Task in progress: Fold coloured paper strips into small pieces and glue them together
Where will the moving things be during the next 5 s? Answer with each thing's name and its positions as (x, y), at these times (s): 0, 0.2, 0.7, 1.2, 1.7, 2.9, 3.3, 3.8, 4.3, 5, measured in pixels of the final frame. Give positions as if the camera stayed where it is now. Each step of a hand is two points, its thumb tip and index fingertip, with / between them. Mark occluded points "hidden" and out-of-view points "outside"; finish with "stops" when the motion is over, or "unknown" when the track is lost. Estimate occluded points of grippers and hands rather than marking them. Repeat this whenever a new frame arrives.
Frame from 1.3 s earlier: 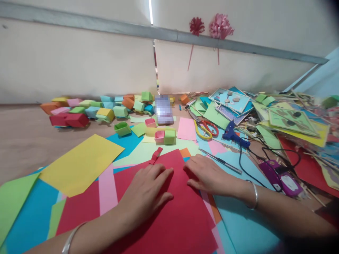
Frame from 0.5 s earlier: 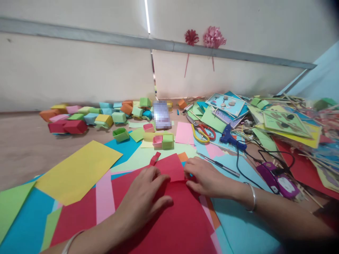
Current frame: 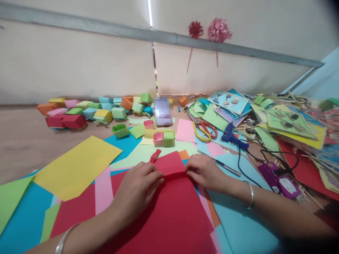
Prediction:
red paper strip being folded: (165, 174) (167, 174) (167, 184) (166, 185) (165, 185) (168, 187) (169, 188) (167, 188) (165, 187) (168, 187)
left hand: (160, 177)/(161, 182) (157, 173)/(161, 178) (153, 181)/(155, 190) (152, 180)/(156, 187) (151, 178)/(155, 186) (164, 196)/(168, 177) (164, 195)/(169, 178) (159, 208)/(155, 188) (157, 180)/(156, 182) (155, 175)/(157, 184)
right hand: (189, 171)/(187, 174) (188, 167)/(188, 174) (187, 169)/(192, 178) (187, 173)/(192, 182) (186, 176)/(192, 184) (197, 185)/(192, 181) (194, 181)/(192, 182) (188, 184)/(188, 188) (188, 182)/(188, 185) (189, 170)/(187, 173)

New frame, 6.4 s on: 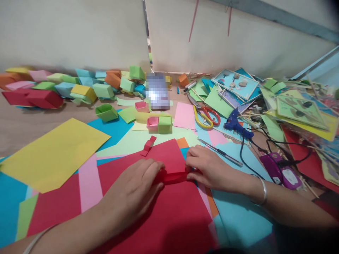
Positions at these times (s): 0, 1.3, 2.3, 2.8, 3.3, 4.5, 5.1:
red paper strip being folded: (167, 176) (166, 175) (170, 172) (170, 171) (171, 171) (169, 167) (169, 176)
right hand: (186, 175)/(191, 173) (180, 164)/(187, 167) (170, 205)/(168, 182) (180, 186)/(181, 175) (181, 187)/(186, 170) (190, 146)/(195, 156) (187, 156)/(187, 158)

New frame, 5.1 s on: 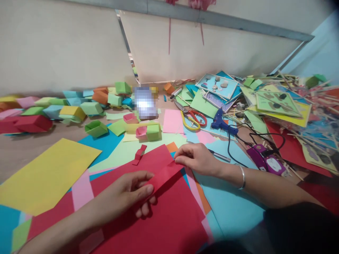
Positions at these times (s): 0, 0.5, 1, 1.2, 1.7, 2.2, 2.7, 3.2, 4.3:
red paper strip being folded: (159, 181) (157, 180) (156, 180) (155, 179) (157, 179) (161, 178) (158, 179) (156, 180) (156, 172)
left hand: (161, 183)/(153, 192) (156, 184)/(150, 184) (141, 185)/(138, 184) (138, 184)/(139, 186) (148, 190)/(158, 182) (150, 192)/(156, 183) (143, 211)/(141, 183) (148, 186)/(148, 182) (148, 175)/(150, 172)
right hand: (175, 160)/(176, 161) (176, 165)/(177, 166) (178, 164)/(177, 164) (179, 163)/(179, 164) (176, 166)/(171, 169) (186, 166)/(186, 173) (176, 170)/(177, 171) (175, 167)/(175, 169) (176, 162)/(172, 165)

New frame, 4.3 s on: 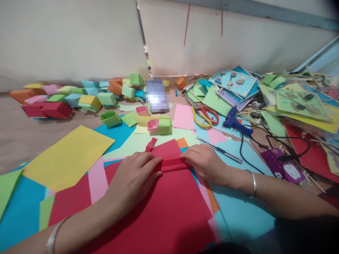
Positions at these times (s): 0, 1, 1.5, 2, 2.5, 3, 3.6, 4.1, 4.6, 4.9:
red paper strip being folded: (166, 166) (165, 172) (166, 171) (167, 169) (167, 168) (169, 166) (172, 167) (174, 165) (173, 166) (169, 167)
left hand: (158, 168)/(159, 165) (150, 180)/(154, 187) (158, 174)/(153, 183) (158, 171)/(153, 183) (159, 171)/(155, 178) (162, 175)/(175, 172) (164, 178)/(175, 173) (162, 180)/(176, 176) (159, 177)/(176, 174) (147, 189)/(159, 180)
right hand: (186, 158)/(181, 161) (183, 170)/(187, 176) (181, 167)/(188, 169) (186, 166)/(190, 167) (189, 166)/(190, 164) (188, 171)/(186, 171) (203, 184)/(190, 167) (196, 186)/(185, 172) (193, 184)/(181, 174) (189, 180)/(188, 179)

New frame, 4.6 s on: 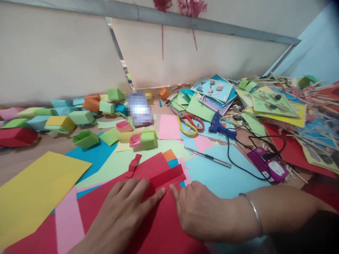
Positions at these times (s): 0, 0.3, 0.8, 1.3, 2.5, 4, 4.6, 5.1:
red paper strip being folded: (160, 183) (157, 185) (151, 187) (146, 185) (148, 187) (157, 205) (153, 198) (154, 193)
left hand: (144, 200)/(164, 192) (131, 217)/(146, 202) (126, 224)/(141, 207) (127, 198)/(129, 200) unknown
right hand: (182, 201)/(170, 190) (179, 196)/(178, 195) (174, 198)/(165, 193) (171, 202)/(164, 198) (169, 204)/(166, 201) (166, 193)/(164, 193) (168, 192)/(172, 198) (171, 182)/(179, 185)

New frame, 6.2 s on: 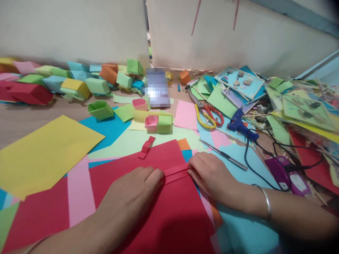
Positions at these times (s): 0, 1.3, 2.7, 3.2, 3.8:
left hand: (152, 180)/(154, 191) (152, 183)/(161, 185) (147, 189)/(175, 178) (124, 210)/(143, 194) (148, 186)/(153, 191)
right hand: (190, 167)/(192, 172) (185, 167)/(192, 171) (194, 190)/(192, 194) (191, 189)/(190, 191) (188, 187)/(183, 183)

